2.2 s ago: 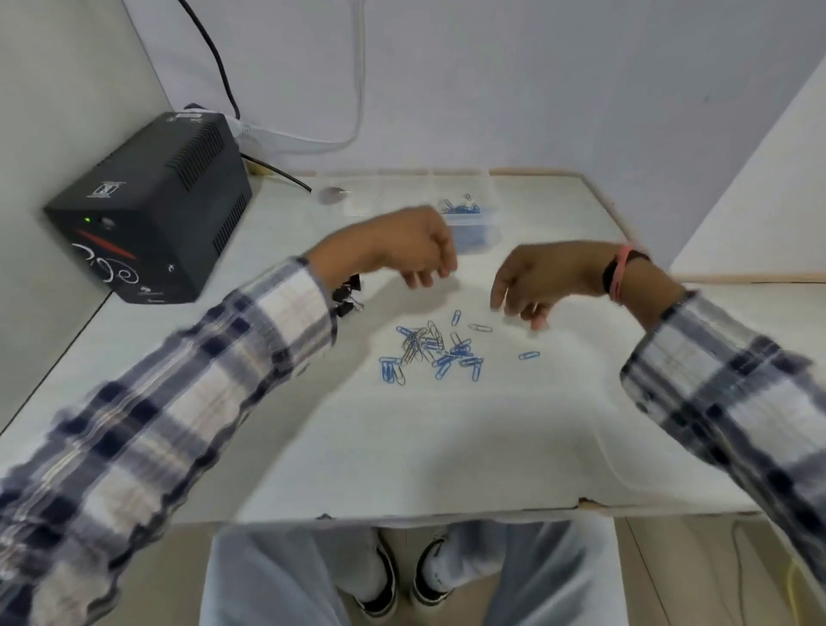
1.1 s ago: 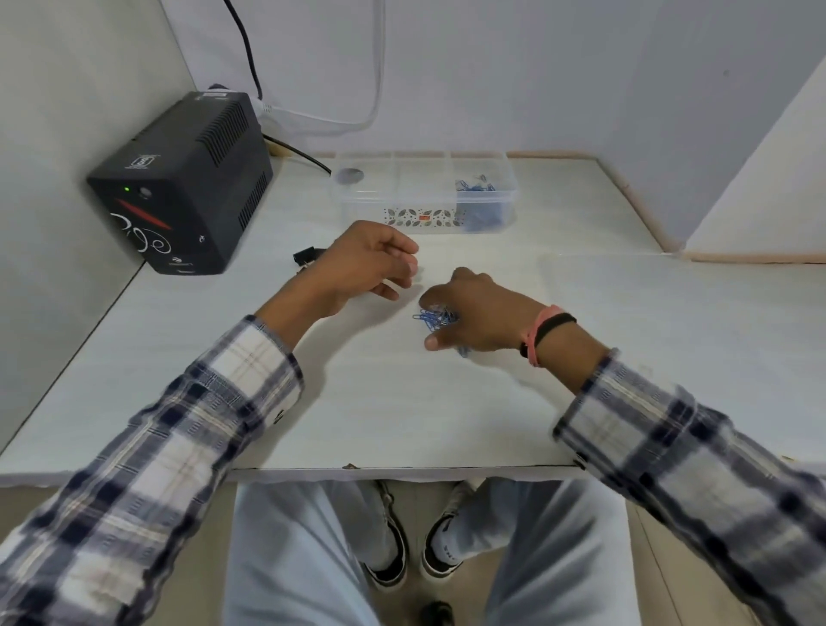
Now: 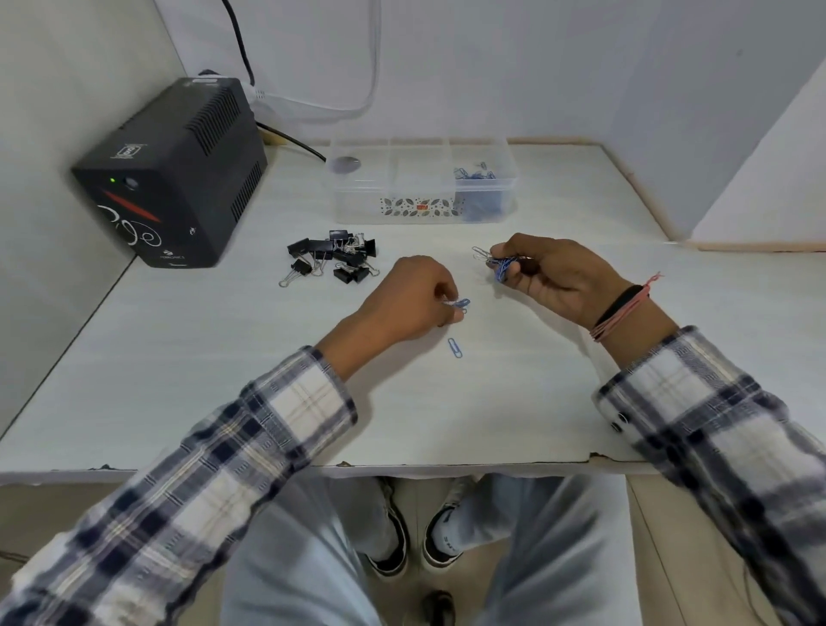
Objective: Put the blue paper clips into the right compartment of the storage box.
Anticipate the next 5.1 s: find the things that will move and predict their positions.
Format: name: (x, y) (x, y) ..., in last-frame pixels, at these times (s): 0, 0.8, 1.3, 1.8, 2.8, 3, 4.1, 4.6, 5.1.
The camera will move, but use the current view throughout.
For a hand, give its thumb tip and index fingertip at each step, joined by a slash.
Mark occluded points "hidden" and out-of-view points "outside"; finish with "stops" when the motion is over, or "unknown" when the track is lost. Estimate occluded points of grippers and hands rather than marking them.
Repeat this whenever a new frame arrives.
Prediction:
large bunch of blue paper clips: (503, 266) (520, 219) (499, 151) hidden hidden hidden hidden hidden hidden
small bunch of blue paper clips: (458, 305) (450, 290) (481, 150) hidden hidden hidden hidden hidden hidden
bunch of blue and white paper clips: hidden (446, 315) (446, 315) (446, 315) (445, 313) (440, 311) (440, 299) (445, 293) (475, 277)
left hand: (462, 316)/(451, 297) (448, 292)/(452, 291) (480, 145)/(469, 139) (463, 188)/(461, 191) (438, 313)/(437, 311) (433, 320)/(426, 317) (416, 329)/(414, 320) (416, 328)/(411, 316) (408, 326)/(401, 313)
right hand: (500, 251)/(496, 255) (519, 203)/(519, 203) (503, 139)/(505, 138) (501, 208)/(502, 209) (442, 318)/(447, 312) (453, 308)/(453, 318) (458, 311)/(443, 301) (452, 310)/(444, 313) (474, 272)/(469, 272)

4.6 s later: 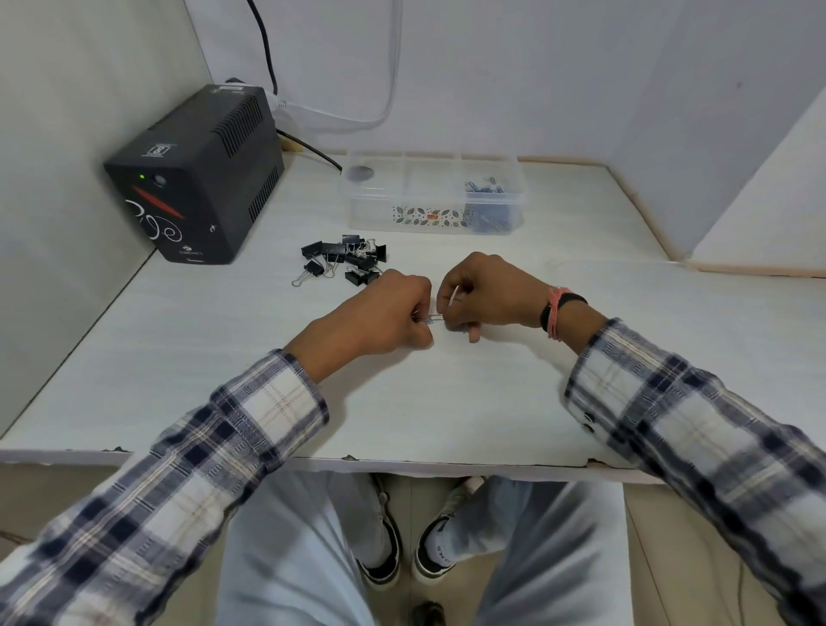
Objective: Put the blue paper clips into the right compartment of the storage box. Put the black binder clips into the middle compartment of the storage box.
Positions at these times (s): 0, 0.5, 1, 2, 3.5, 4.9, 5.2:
bunch of blue and white paper clips: (452, 299) (481, 286) (432, 318) (522, 177) hidden hidden hidden
bunch of black binder clips: hidden hidden hidden hidden (408, 272) (483, 267) (485, 259)
left hand: (422, 332)/(418, 319) (415, 329)/(409, 316) (416, 327)/(407, 312) (483, 155)/(479, 157) (368, 271)/(379, 265) (413, 271)/(423, 261) (441, 270)/(428, 252)
right hand: (458, 316)/(451, 319) (481, 280)/(477, 280) (442, 317)/(441, 325) (527, 173)/(518, 163) (402, 292)/(403, 275) (479, 271)/(474, 271) (486, 250)/(476, 252)

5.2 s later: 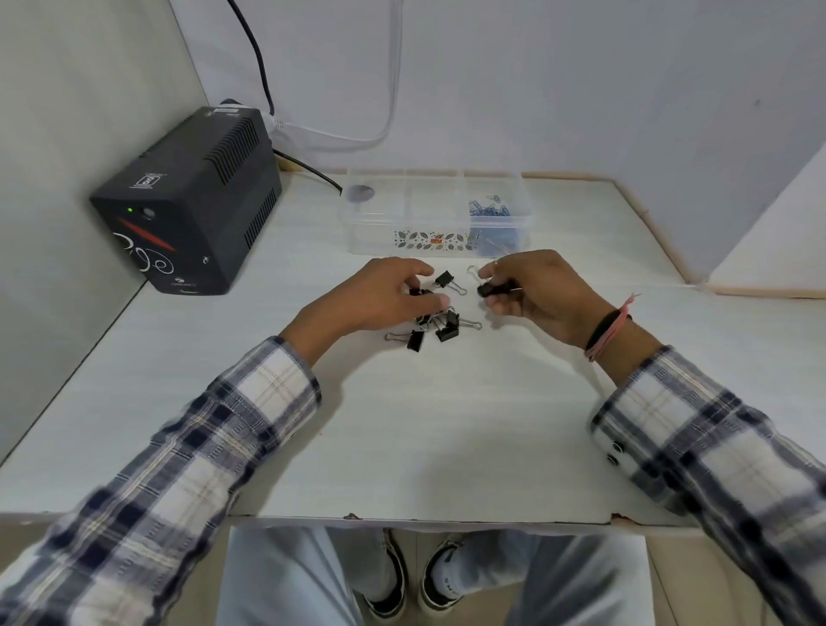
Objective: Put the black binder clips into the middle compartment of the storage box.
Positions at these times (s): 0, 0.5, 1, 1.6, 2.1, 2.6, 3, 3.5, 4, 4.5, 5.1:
black binder clip: (418, 293) (432, 294) (421, 191) hidden hidden hidden hidden hidden hidden hidden hidden
bunch of black binder clips: (493, 288) (488, 278) (467, 214) hidden hidden hidden hidden hidden hidden hidden hidden
black binder clip: hidden hidden (391, 273) (391, 273) (373, 264) (360, 278) (392, 205) hidden hidden hidden hidden
black binder clip: hidden hidden (410, 310) (410, 310) (410, 310) (411, 303) (450, 197) hidden hidden hidden hidden
black binder clip: hidden (453, 321) (453, 321) (453, 321) (453, 321) (453, 321) (453, 321) (453, 321) (448, 315) (467, 300) (475, 312)
black binder clip: (447, 333) (447, 333) (447, 333) (447, 333) (447, 333) (447, 333) (447, 333) (447, 333) (447, 333) (452, 326) (458, 317)
left hand: (446, 301)/(432, 280) (437, 306)/(435, 289) (415, 204)/(405, 196) (404, 262)/(401, 258) (377, 287)/(381, 280) (379, 275)/(380, 273) (410, 203)/(408, 201) (407, 186)/(409, 187) (399, 316)/(401, 304) (418, 338)/(410, 328) (424, 324)/(423, 333)
right hand: (494, 279)/(483, 281) (483, 262)/(484, 273) (460, 214)/(458, 204) (473, 251)/(471, 253) (454, 259)/(443, 268) (410, 313)/(426, 310) (453, 198)/(449, 201) (463, 169)/(455, 174) (448, 317)/(449, 316) (445, 315)/(461, 315) (454, 328)/(459, 320)

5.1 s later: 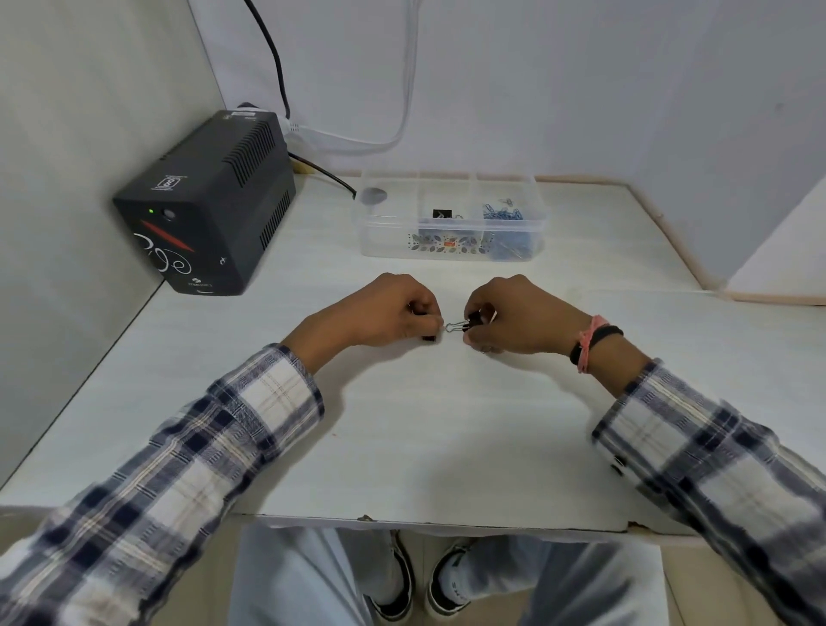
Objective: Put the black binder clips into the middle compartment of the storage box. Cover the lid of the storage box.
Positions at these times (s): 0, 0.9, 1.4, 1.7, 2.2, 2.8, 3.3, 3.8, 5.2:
clear plastic storage box: (450, 218) (450, 218) (448, 228) (451, 283) (450, 307) stops
clear plastic lid: (690, 355) (690, 355) (690, 355) (690, 355) (690, 355) (748, 381) (505, 255) (444, 179) (445, 264)
black binder clip: (418, 310) (442, 192) hidden hidden hidden hidden hidden hidden hidden
black binder clip: (430, 336) (445, 196) hidden hidden hidden hidden hidden hidden hidden
black binder clip: (488, 315) (468, 190) hidden hidden hidden hidden hidden hidden hidden
black binder clip: (472, 320) (464, 192) hidden hidden hidden hidden hidden hidden hidden
left hand: (438, 327)/(437, 336) (443, 180)/(435, 189) (413, 236)/(410, 245) (407, 297)/(404, 300) (411, 310)/(402, 304) (425, 294)/(430, 297) (387, 189)/(415, 218) (293, 203)/(316, 186) (338, 227)/(340, 212)
right hand: (467, 331)/(472, 323) (457, 187)/(470, 187) (501, 243)/(496, 242) (502, 300)/(500, 309) (606, 307)/(601, 285) (619, 294)/(661, 320) (466, 290)/(481, 288) (575, 203)/(605, 186) (563, 242)/(560, 251)

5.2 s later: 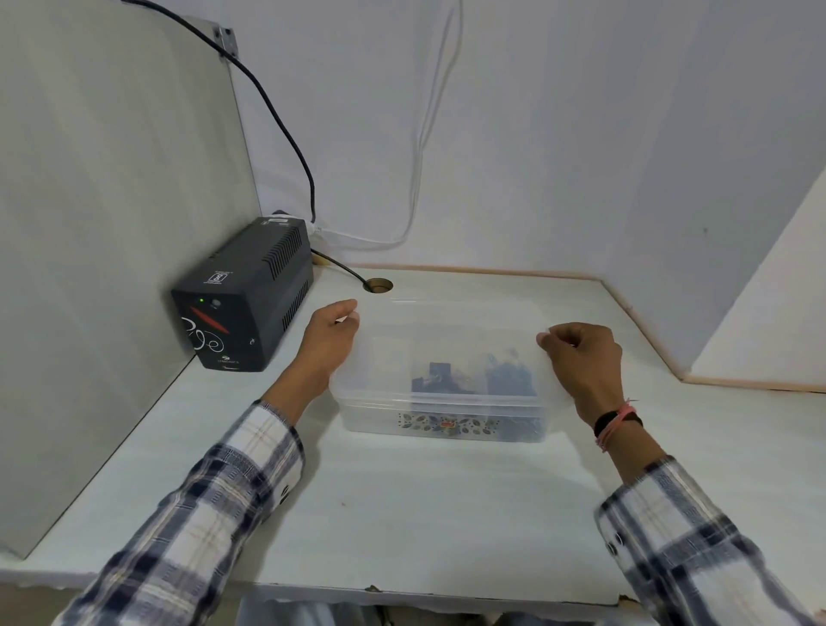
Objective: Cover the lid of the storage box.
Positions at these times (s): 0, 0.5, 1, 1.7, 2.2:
left hand: (354, 314)/(355, 301) (354, 318)/(354, 310) (364, 286)/(359, 310) (355, 318)/(339, 333) (401, 328)/(376, 304)
right hand: (544, 332)/(542, 339) (543, 331)/(537, 322) (534, 294)/(537, 322) (540, 333)/(547, 349) (498, 345)/(514, 319)

